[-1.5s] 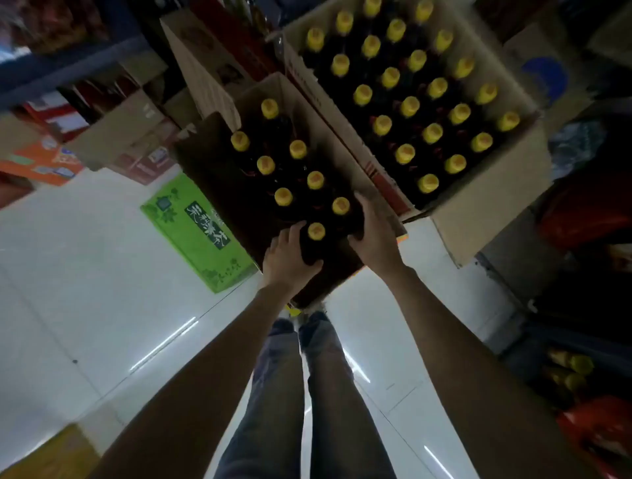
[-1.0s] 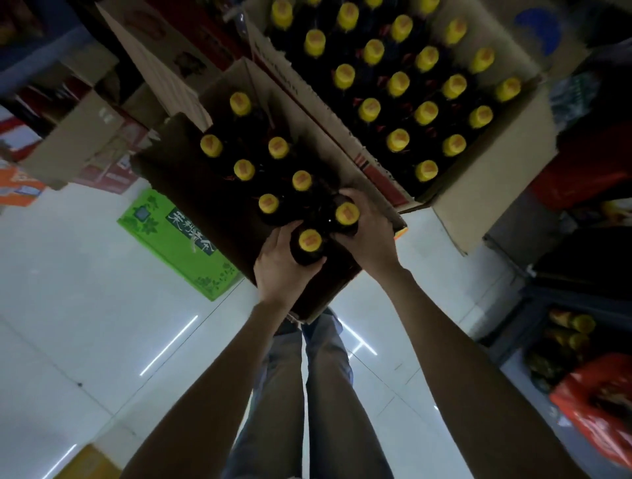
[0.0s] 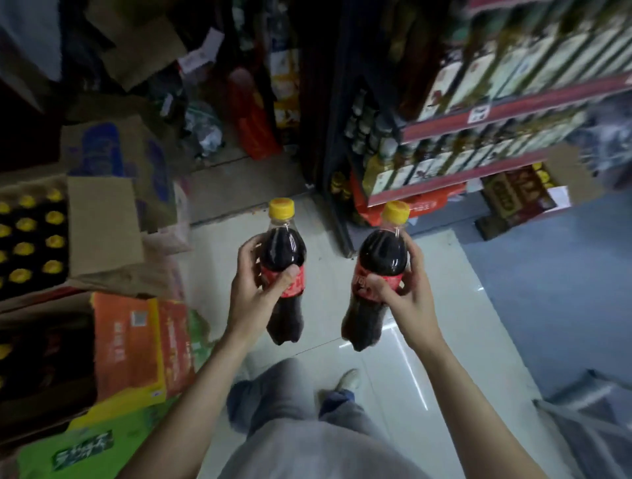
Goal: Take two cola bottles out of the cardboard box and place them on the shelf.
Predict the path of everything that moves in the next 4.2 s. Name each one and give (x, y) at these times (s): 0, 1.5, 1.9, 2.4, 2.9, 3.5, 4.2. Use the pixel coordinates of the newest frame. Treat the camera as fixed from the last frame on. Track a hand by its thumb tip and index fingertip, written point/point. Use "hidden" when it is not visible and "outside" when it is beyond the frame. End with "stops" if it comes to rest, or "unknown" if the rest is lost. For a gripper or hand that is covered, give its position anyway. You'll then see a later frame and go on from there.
cola bottle with yellow cap: (283, 277) outside outside outside outside hidden hidden
cola bottle with yellow cap: (376, 278) outside outside outside outside hidden hidden
left hand: (296, 270)/(274, 235) outside outside outside outside (617, 160)/(573, 160) (272, 421)/(254, 424)
right hand: (369, 279)/(391, 231) outside outside outside outside (596, 125)/(565, 118) (274, 319)/(258, 316)

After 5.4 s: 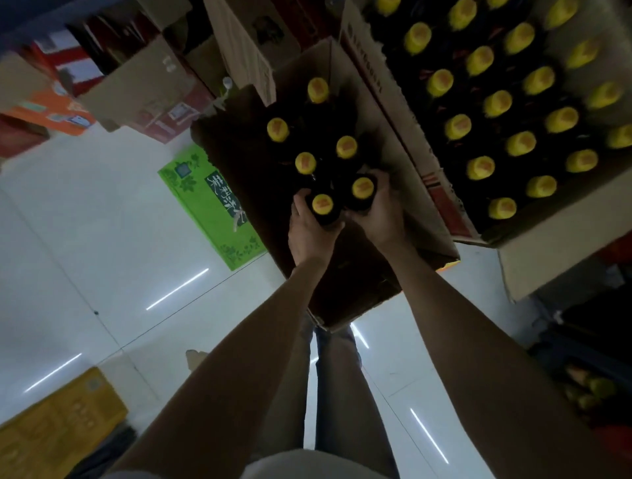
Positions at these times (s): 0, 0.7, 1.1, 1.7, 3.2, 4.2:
cola bottle with yellow cap: (322, 213) (369, 283) outside outside hidden hidden
cola bottle with yellow cap: (358, 198) (507, 351) outside outside hidden hidden
left hand: (344, 220)/(310, 195) (399, 351)/(386, 249) outside outside unknown
right hand: (344, 212)/(368, 174) (485, 374)/(582, 370) outside outside unknown

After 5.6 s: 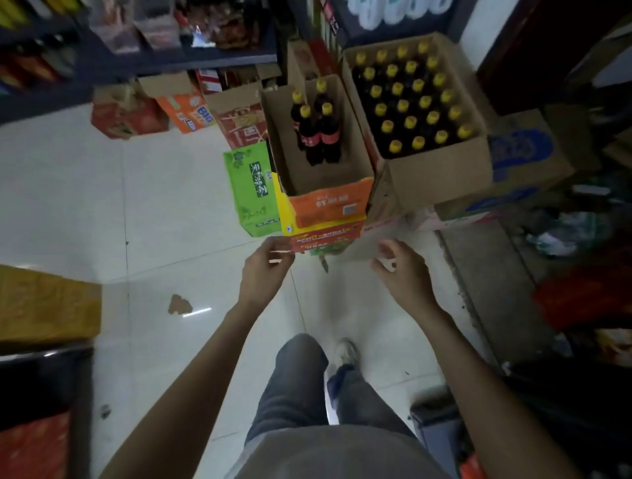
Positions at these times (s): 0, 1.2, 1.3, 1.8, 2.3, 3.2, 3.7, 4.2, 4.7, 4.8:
cola bottle with yellow cap: (311, 136) (307, 120) (309, 112) (350, 87) (435, 333) hidden hidden hidden hidden hidden
cola bottle with yellow cap: (330, 133) (325, 112) (329, 101) (374, 79) (457, 435) hidden hidden hidden hidden hidden
left hand: (290, 254)/(292, 243) (318, 135)/(303, 120) (317, 130)/(304, 111) (354, 123)/(357, 85) (425, 356)/(465, 319) unknown
right hand: (372, 260)/(376, 246) (321, 139)/(337, 123) (321, 131)/(341, 117) (356, 121)/(396, 112) (431, 406)/(493, 432) unknown

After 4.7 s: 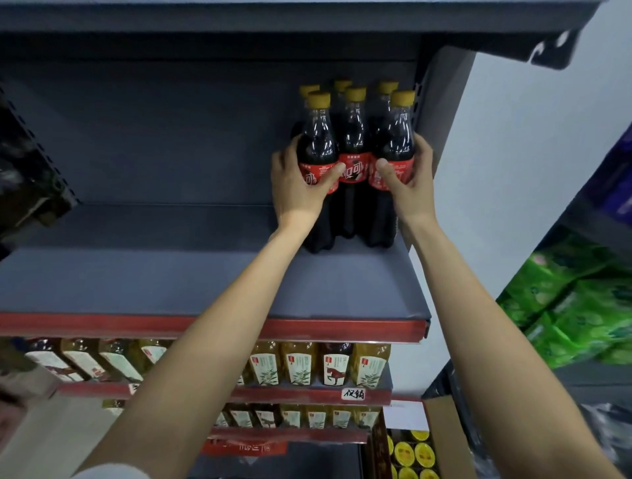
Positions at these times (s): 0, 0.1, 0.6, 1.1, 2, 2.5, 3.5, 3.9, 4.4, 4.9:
cola bottle with yellow cap: (391, 171) (393, 171) (387, 156) stops
left hand: (343, 164)/(301, 136) (345, 166)/(301, 135) (308, 190)/(283, 163) outside outside outside outside outside outside outside
right hand: (376, 160)/(406, 139) (376, 160)/(406, 137) (371, 201)/(405, 161) (10, 444)/(5, 425) outside outside outside outside outside outside

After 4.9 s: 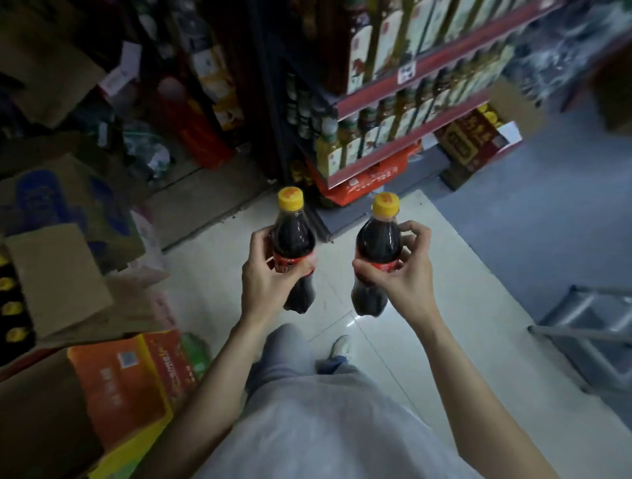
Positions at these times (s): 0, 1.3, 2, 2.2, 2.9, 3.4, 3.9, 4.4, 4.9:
cola bottle with yellow cap: (293, 253) outside outside outside outside stops
cola bottle with yellow cap: (376, 257) outside outside outside outside stops
left hand: (320, 260)/(289, 230) outside outside outside outside (567, 31)/(538, 29) (344, 327)/(331, 328) (65, 400)/(60, 403) (16, 339)/outside
right hand: (356, 265)/(396, 227) outside outside outside outside outside (341, 258)/(319, 260) (91, 308)/(77, 305) (18, 306)/outside

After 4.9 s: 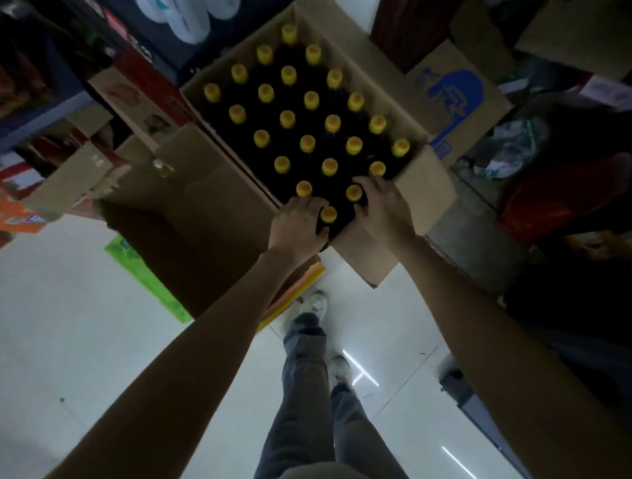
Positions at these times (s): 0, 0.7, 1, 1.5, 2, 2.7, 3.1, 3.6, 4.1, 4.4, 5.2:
cola bottle with yellow cap: (326, 221) (327, 202) (412, 198) outside hidden hidden hidden hidden hidden hidden hidden
cola bottle with yellow cap: (351, 201) (373, 172) (500, 209) outside hidden hidden hidden hidden hidden hidden hidden
left hand: (325, 225)/(322, 202) (344, 207)/(336, 181) (440, 192)/(447, 156) outside unknown
right hand: (359, 206)/(357, 179) (374, 175)/(390, 157) (536, 226)/(573, 208) outside unknown

